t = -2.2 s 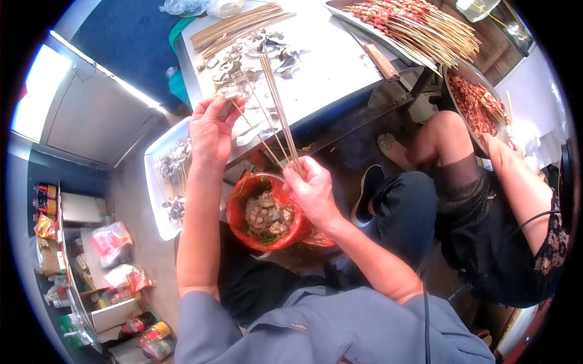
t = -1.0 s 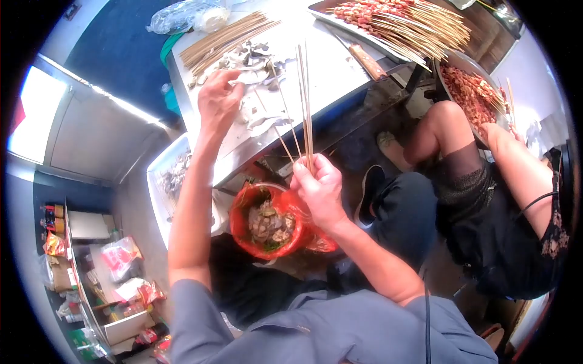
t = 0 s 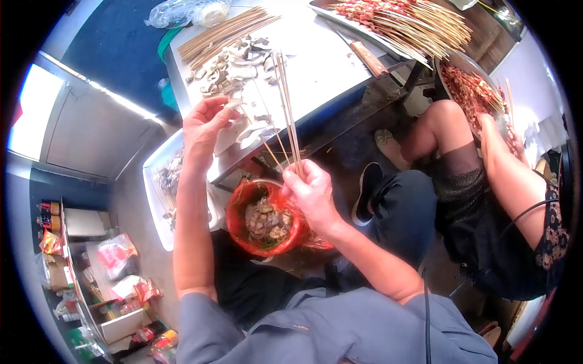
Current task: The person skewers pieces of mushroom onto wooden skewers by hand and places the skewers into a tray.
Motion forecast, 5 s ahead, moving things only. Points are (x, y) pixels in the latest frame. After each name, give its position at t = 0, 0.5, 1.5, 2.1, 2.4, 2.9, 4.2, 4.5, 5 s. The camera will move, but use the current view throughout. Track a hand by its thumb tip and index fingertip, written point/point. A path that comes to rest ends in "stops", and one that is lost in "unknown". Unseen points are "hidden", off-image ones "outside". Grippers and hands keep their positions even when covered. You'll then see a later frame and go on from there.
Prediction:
bunch of wooden skewers: (290, 127) (284, 128) (289, 125) (286, 123) (283, 127) (276, 132) (306, 119) (310, 118) (294, 126)
skewer of mushroom pieces: (261, 136) (254, 138) (258, 139) (256, 134) (253, 138) (246, 145) (269, 119) (273, 116) (259, 130)
mushroom piece: (233, 103) (230, 101) (251, 125) hidden hidden hidden hidden hidden hidden
mushroom piece: hidden hidden hidden (216, 77) (215, 87) (224, 110) hidden hidden hidden
mushroom piece: hidden hidden hidden hidden hidden hidden hidden (245, 72) (241, 97)
left hand: (226, 107)/(226, 98) (218, 105)/(224, 101) (241, 126)/(243, 124) (216, 80)/(211, 79) (216, 91)/(210, 88) (215, 112)/(212, 108) (228, 86)/(228, 85) (245, 76)/(240, 72) (233, 99)/(230, 96)
right hand: (287, 171)/(287, 176) (284, 174)/(285, 180) (286, 173)/(287, 177) (285, 170)/(286, 176) (284, 174)/(285, 181) (279, 180)/(281, 187) (295, 165)/(296, 170) (298, 161)/(298, 167) (289, 172)/(289, 178)

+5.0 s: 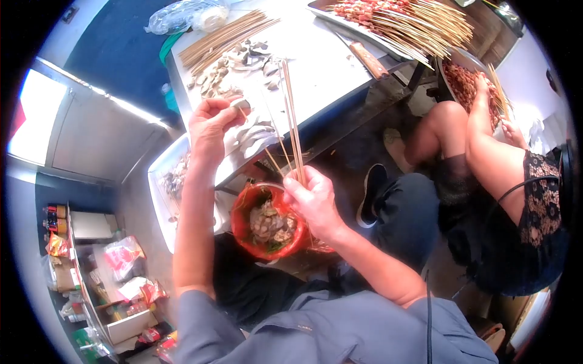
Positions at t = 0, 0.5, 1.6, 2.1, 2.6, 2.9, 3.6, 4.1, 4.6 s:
bunch of wooden skewers: (293, 132) (282, 132) (332, 124) (324, 127) (305, 131) (303, 131) (303, 130) (315, 126) (329, 123)
skewer of mushroom pieces: (258, 137) (248, 144) (297, 112) (285, 115) (264, 129) (264, 131) (264, 131) (271, 123) (286, 109)
mushroom piece: (240, 104) (229, 116) hidden hidden hidden hidden hidden hidden hidden
mushroom piece: hidden hidden hidden (257, 80) (238, 97) (240, 101) (247, 105) (258, 106) hidden
left hand: (232, 106)/(229, 103) (218, 116)/(218, 113) (266, 74)/(270, 68) (258, 81)/(257, 77) (242, 100)/(238, 90) (242, 108)/(237, 97) (248, 112)/(243, 101) (242, 105)/(251, 102) (255, 67)/(252, 62)
right hand: (288, 178)/(289, 184) (283, 182)/(284, 188) (314, 157)/(313, 162) (308, 163)/(308, 168) (295, 175)/(296, 180) (293, 177)/(293, 182) (293, 176)/(294, 180) (301, 170)/(301, 174) (311, 161)/(311, 164)

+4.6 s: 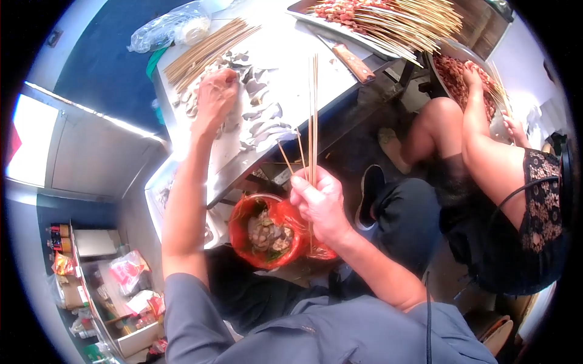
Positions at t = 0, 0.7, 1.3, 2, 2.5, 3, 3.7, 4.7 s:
bunch of wooden skewers: (312, 136) (308, 138) (297, 145) (289, 146) (290, 145) (290, 146) (273, 158) (265, 158)
skewer of mushroom pieces: (266, 126) (263, 128) (251, 141) (245, 144) (246, 147) (245, 146) (230, 163) (226, 166)
mushroom piece: hidden (245, 62) (218, 90) (230, 82) hidden hidden hidden hidden
mushroom piece: hidden hidden hidden hidden hidden (227, 82) (198, 133) (213, 141)
left hand: (235, 81)/(233, 75) (242, 63)/(248, 56) (210, 92)/(217, 84) (231, 83)/(232, 77) (206, 73)/(210, 65) (219, 82)/(221, 78) (203, 136)/(199, 127) (202, 145)/(202, 141)
right hand: (296, 178)/(296, 181) (294, 181)/(293, 186) (287, 192)/(287, 197) (282, 194)/(283, 200) (285, 196)/(285, 199) (283, 196)/(283, 199) (272, 206)/(272, 210) (266, 209)/(267, 212)

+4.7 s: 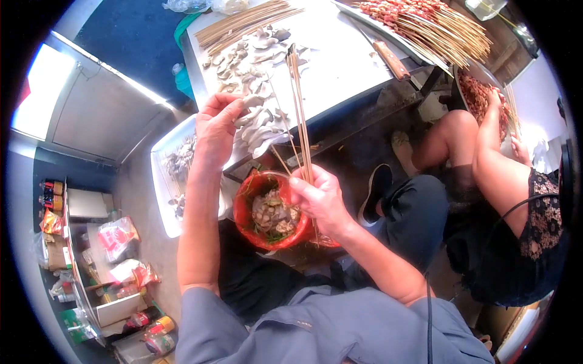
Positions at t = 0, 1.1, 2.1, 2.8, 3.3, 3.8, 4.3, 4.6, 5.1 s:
bunch of wooden skewers: (302, 127) (332, 122) (268, 133) (237, 172) (234, 151) (232, 165) (221, 171) (221, 169) (224, 173)
skewer of mushroom pieces: (260, 127) (303, 150) (236, 149) (225, 160) (189, 153) (174, 161) (169, 159) (167, 158) (163, 158)
left hand: (239, 103)/(239, 99) (300, 137)/(294, 133) (222, 143)/(215, 138) (212, 159)/(216, 145) (185, 155)/(187, 138) (166, 157)/(169, 146) (162, 154)/(166, 146) (167, 157)/(166, 147) (160, 157)/(159, 148)
right hand: (294, 178)/(294, 182) (314, 165)/(310, 166) (270, 173)/(267, 179) (262, 192)/(260, 171) (261, 189)/(260, 182) (257, 197)/(263, 206) (255, 203)/(263, 212) stops

